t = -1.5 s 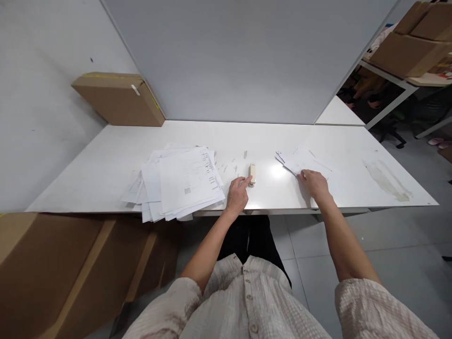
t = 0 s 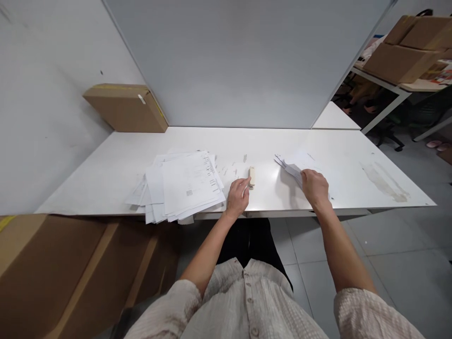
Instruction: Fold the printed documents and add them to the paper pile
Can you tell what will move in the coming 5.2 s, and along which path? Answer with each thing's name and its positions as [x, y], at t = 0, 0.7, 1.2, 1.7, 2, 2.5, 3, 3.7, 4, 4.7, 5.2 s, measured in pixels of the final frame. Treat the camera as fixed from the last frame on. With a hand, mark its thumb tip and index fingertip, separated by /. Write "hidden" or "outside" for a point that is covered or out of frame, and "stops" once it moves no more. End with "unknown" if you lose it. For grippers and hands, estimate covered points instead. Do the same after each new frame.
printed sheets with signature block: [302, 169] [263, 194] [258, 188] [270, 193] [270, 184] [269, 192] [268, 194] [265, 188] [267, 187] [267, 188] [279, 222]
left hand: [248, 188]/[250, 177] [252, 189]/[252, 187] [249, 188]/[249, 184] [257, 189]/[254, 182] [253, 185]/[241, 173] [251, 181]/[249, 178] [253, 179]/[250, 171] [251, 192]/[252, 186] [251, 189]/[252, 186] [251, 188]/[252, 188] [241, 189]/[252, 180]
right hand: [303, 174]/[301, 176] [297, 177]/[294, 176] [306, 171]/[304, 173] [296, 177]/[290, 185] [287, 181]/[285, 172] [286, 180]/[286, 174] [275, 188]/[274, 185] [283, 182]/[282, 184] [282, 182]/[283, 185] [284, 183]/[287, 188] [285, 217]/[284, 218]

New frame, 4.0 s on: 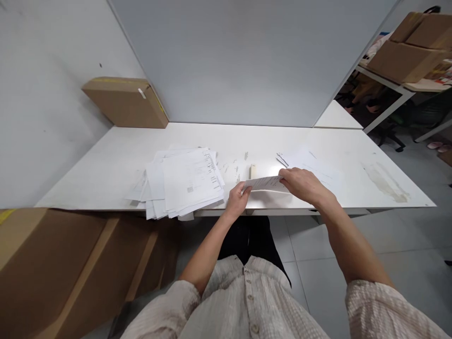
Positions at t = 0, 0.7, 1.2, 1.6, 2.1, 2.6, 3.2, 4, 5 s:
printed sheets with signature block: [268, 185] [268, 185] [279, 220] [273, 213] [284, 208] [199, 177] [192, 181] stops
printed sheets with text: hidden hidden hidden hidden hidden hidden [309, 171] [312, 173] [263, 189]
left hand: [252, 187]/[253, 184] [252, 185]/[253, 185] [242, 187]/[252, 177] [240, 189]/[253, 180] [241, 188]/[254, 179] [251, 189]/[251, 179] [242, 187]/[252, 176] [243, 187]/[252, 176] [250, 186]/[252, 183]
right hand: [283, 179]/[284, 183] [285, 181]/[288, 186] [285, 215]/[284, 215] [281, 211]/[278, 209] [294, 208]/[292, 205] [213, 169]/[211, 169] [296, 176]/[301, 168] [299, 174]/[297, 177] [296, 171]/[295, 172]

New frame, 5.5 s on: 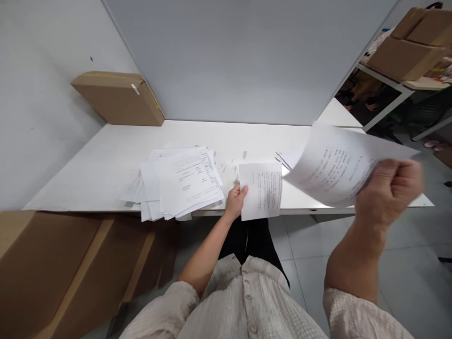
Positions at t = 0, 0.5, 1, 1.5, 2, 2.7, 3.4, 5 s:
printed sheets with text: [260, 191] [263, 195] [268, 186] [267, 192] [278, 180] [268, 188] [274, 219] [190, 181]
left hand: [248, 186]/[251, 181] [246, 186]/[250, 185] [245, 188]/[244, 181] [249, 190]/[249, 183] [246, 182]/[239, 169] [248, 182]/[251, 182] [241, 187]/[250, 177] unknown
right hand: [379, 161]/[366, 167] [281, 172]/[278, 174] [284, 187]/[281, 186] [279, 185]/[279, 187] [290, 177]/[287, 176] [276, 187]/[275, 182] [283, 217]/[280, 213] [236, 164]/[238, 159]

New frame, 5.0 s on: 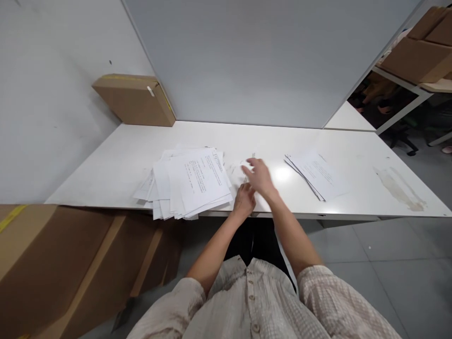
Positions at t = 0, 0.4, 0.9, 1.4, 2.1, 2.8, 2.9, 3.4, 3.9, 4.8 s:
printed sheets with dense text: [316, 174] [315, 171] [316, 173] [276, 192] [267, 191] [270, 189] [270, 188] [284, 181] [281, 187] [277, 189]
right hand: [245, 166]/[248, 161] [308, 180]/[312, 177] [314, 178]/[312, 181] [302, 186]/[297, 192] [309, 180]/[309, 183] [269, 198]/[265, 189] [266, 201]/[263, 190] [297, 183]/[295, 170] [288, 183]/[286, 180] [295, 183]/[290, 186]

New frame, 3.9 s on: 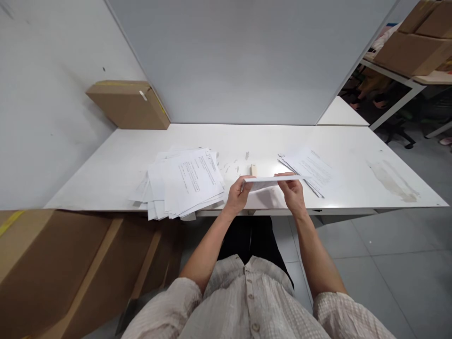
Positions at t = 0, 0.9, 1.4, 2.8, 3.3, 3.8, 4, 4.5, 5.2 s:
printed sheets with dense text: [271, 183] [268, 186] [269, 192] [278, 209] [237, 184] [191, 184] stops
printed sheets with short text: hidden hidden hidden [303, 168] [303, 168] [303, 168] [303, 168] [304, 165] [269, 194]
left hand: [252, 183]/[254, 179] [251, 187]/[242, 173] [252, 189]/[256, 185] [243, 189]/[256, 180] unknown
right hand: [279, 179]/[278, 177] [285, 179]/[281, 182] [284, 182]/[280, 186] [287, 205]/[286, 204] [253, 178]/[252, 175] [236, 167]/[239, 160] [290, 167]/[295, 162] [305, 175]/[305, 177] [295, 185]/[292, 193]

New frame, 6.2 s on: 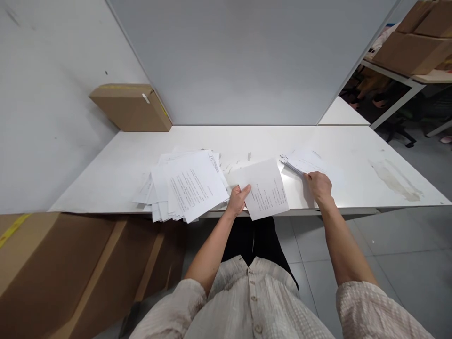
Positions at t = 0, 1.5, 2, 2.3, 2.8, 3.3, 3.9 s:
printed sheets with short text: [261, 188] [279, 186] [278, 188] [274, 186] [288, 172] [277, 186] [298, 210]
left hand: [252, 185]/[252, 182] [254, 188]/[251, 180] [255, 188]/[255, 182] [255, 188]/[257, 185] [255, 183]/[252, 170] [255, 182]/[260, 180] [264, 186]/[264, 177]
right hand: [306, 174]/[306, 179] [298, 181]/[297, 184] [293, 182]/[295, 187] [290, 182]/[292, 189] [300, 175]/[296, 168] [285, 184]/[281, 180] [307, 206]/[306, 203]

